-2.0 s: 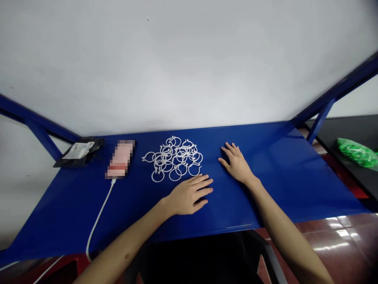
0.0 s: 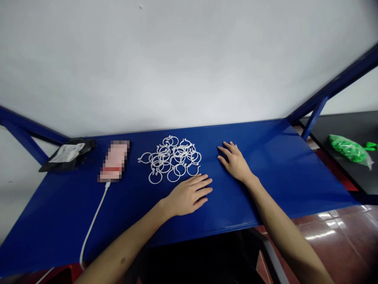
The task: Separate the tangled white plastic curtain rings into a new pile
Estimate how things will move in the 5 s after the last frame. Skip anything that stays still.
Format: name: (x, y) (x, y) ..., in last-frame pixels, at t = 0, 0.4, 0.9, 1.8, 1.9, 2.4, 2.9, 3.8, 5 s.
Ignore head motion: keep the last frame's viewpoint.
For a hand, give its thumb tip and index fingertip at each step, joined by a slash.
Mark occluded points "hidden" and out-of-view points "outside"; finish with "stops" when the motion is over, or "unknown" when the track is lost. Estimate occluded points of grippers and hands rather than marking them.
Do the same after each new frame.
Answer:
white plastic curtain ring: (192, 169) (193, 169) (195, 172) (201, 174) (201, 175) (201, 184) (214, 163) (223, 160) (223, 160)
white plastic curtain ring: hidden hidden hidden hidden hidden hidden hidden (198, 162) (198, 186)
left hand: (208, 199)/(214, 191) (196, 177)/(196, 174) (187, 170)/(190, 171) (197, 174)/(196, 171) (197, 173)/(195, 170) (198, 176)/(195, 175) (189, 168)/(187, 161) (189, 169)/(191, 163) (194, 173)/(193, 177)
right hand: (220, 156)/(218, 147) (219, 156)/(218, 147) (209, 169)/(202, 158) (201, 184)/(201, 179) (205, 175)/(204, 168) (205, 181)/(201, 182) (216, 159)/(212, 158) (200, 168)/(200, 169) (200, 183)/(197, 185)

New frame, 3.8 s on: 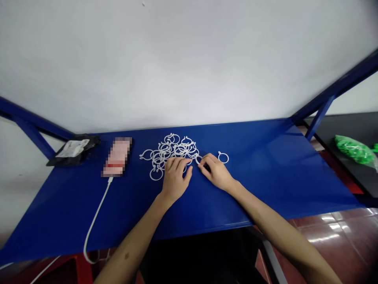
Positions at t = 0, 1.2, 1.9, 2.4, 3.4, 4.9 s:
white plastic curtain ring: (199, 160) (198, 183) (219, 155) stops
white plastic curtain ring: hidden hidden hidden (199, 163) (200, 180) hidden
left hand: (190, 166)/(192, 160) (194, 171)/(194, 175) (178, 161)/(181, 157) (193, 169)/(195, 169) (196, 171)/(193, 173) (195, 172)/(194, 166)
right hand: (200, 165)/(201, 167) (200, 180)/(198, 182) (223, 150)/(223, 146) (209, 164)/(207, 154) (201, 175)/(199, 175) (203, 171)/(200, 162)

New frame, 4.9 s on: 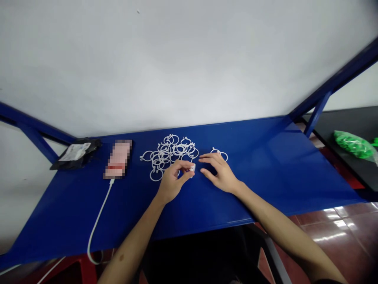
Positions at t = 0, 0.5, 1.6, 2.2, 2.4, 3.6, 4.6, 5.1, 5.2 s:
white plastic curtain ring: (192, 169) (198, 180) (216, 157) (210, 158) (210, 158) (210, 158) (210, 158) hidden hidden
white plastic curtain ring: hidden hidden (189, 163) (198, 168) (201, 173) (200, 180) (221, 152) hidden hidden
left hand: (194, 171)/(193, 165) (195, 173)/(193, 170) (191, 168)/(191, 169) (193, 169)/(195, 174) (198, 172)/(199, 174) (195, 171)/(194, 176) (188, 144)/(188, 146) (198, 175)/(201, 173) (199, 176)/(203, 174)
right hand: (202, 170)/(198, 161) (200, 175)/(195, 174) (219, 150)/(218, 151) (202, 170)/(199, 162) (203, 169)/(199, 168) (200, 175)/(198, 175) (220, 148)/(218, 147) (202, 165)/(199, 167) (204, 163)/(202, 164)

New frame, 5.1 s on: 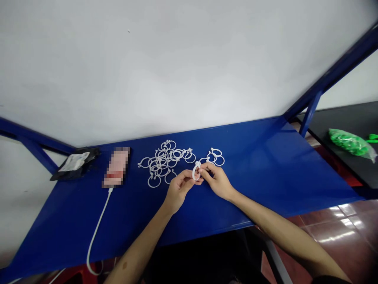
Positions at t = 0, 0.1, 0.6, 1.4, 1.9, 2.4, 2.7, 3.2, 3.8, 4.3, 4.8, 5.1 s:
white plastic curtain ring: (197, 172) (200, 171) (198, 183) (216, 155) hidden hidden hidden hidden hidden hidden hidden hidden
white plastic curtain ring: hidden hidden hidden hidden (196, 166) (199, 168) (196, 171) (200, 170) (197, 181) (216, 155) hidden hidden
white plastic curtain ring: hidden hidden hidden hidden (195, 162) (194, 162) (194, 162) (194, 162) (194, 162) (195, 165) (197, 166) (201, 169)
left hand: (194, 180)/(198, 178) (196, 181)/(200, 179) (191, 176)/(190, 178) (189, 159)/(189, 160) (200, 173)/(199, 175) (199, 178)/(195, 178) (196, 178)/(197, 177) (191, 170)/(193, 162) (196, 173)/(195, 176) (195, 170)/(196, 170) (197, 173)/(198, 172) (200, 176)/(198, 167)
right hand: (198, 169)/(196, 171) (200, 167)/(198, 168) (197, 178)/(194, 180) (218, 152)/(214, 147) (200, 169)/(198, 165) (203, 166)/(200, 164) (211, 157)/(207, 154) (204, 165)/(201, 163) (199, 180)/(197, 181) (217, 151)/(214, 148) (205, 166)/(201, 161) (204, 166)/(200, 162)

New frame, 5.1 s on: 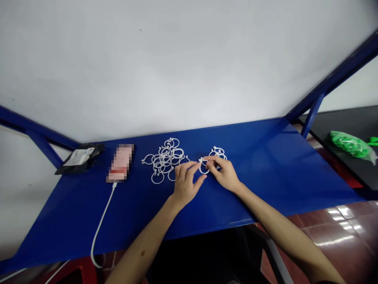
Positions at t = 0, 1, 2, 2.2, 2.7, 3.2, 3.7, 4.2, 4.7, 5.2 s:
white plastic curtain ring: (204, 166) (202, 179) (214, 158) hidden hidden hidden hidden hidden hidden hidden
white plastic curtain ring: (185, 163) (185, 163) (193, 162) (198, 165) (206, 176) (200, 171) (203, 179) (203, 178) (208, 164) (219, 153)
left hand: (204, 173)/(201, 164) (200, 171)/(197, 174) (196, 167)/(195, 168) (202, 172)/(201, 173) (200, 171)/(202, 169) (196, 167)/(194, 170) (201, 172)/(195, 175) (200, 173)/(197, 174) (191, 162)/(190, 157) (185, 160)/(185, 157)
right hand: (207, 163)/(203, 159) (202, 176)/(199, 177) (211, 160)/(207, 153) (203, 168)/(200, 163) (202, 171)/(197, 172) (205, 170)/(200, 167) (202, 172)/(200, 174) (202, 172)/(199, 173) (210, 159)/(209, 161) (219, 149)/(219, 148)

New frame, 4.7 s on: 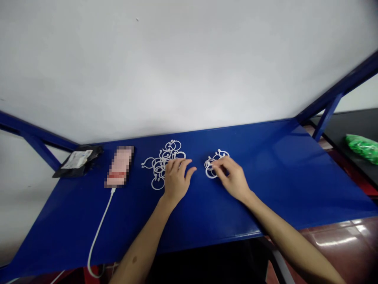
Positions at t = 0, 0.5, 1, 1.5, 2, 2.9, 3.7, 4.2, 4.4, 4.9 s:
white plastic curtain ring: (212, 171) (224, 157) hidden hidden hidden hidden hidden hidden hidden hidden
white plastic curtain ring: hidden (183, 159) (186, 162) (207, 177) (207, 191) (223, 158) hidden hidden hidden hidden
white plastic curtain ring: hidden hidden (185, 164) (186, 166) (186, 166) (186, 165) (204, 178) (207, 190) (207, 188) (225, 159)
white plastic curtain ring: hidden hidden hidden hidden hidden hidden (179, 171) (179, 171) (179, 171) (187, 171)
left hand: (194, 168)/(192, 161) (186, 164)/(187, 162) (190, 169)/(192, 168) (205, 182)/(203, 173) (203, 178)/(202, 183) (188, 169)/(186, 169) (200, 177)/(202, 170) (200, 179)/(201, 186) (202, 178)/(202, 182) (187, 172)/(189, 170)
right hand: (215, 166)/(212, 167) (223, 153)/(224, 152) (225, 156)/(222, 152) (207, 172)/(206, 169) (205, 186)/(205, 188) (221, 155)/(221, 155) (209, 175)/(205, 170) (207, 184)/(205, 185) (207, 183)/(204, 184) (223, 154)/(222, 151)

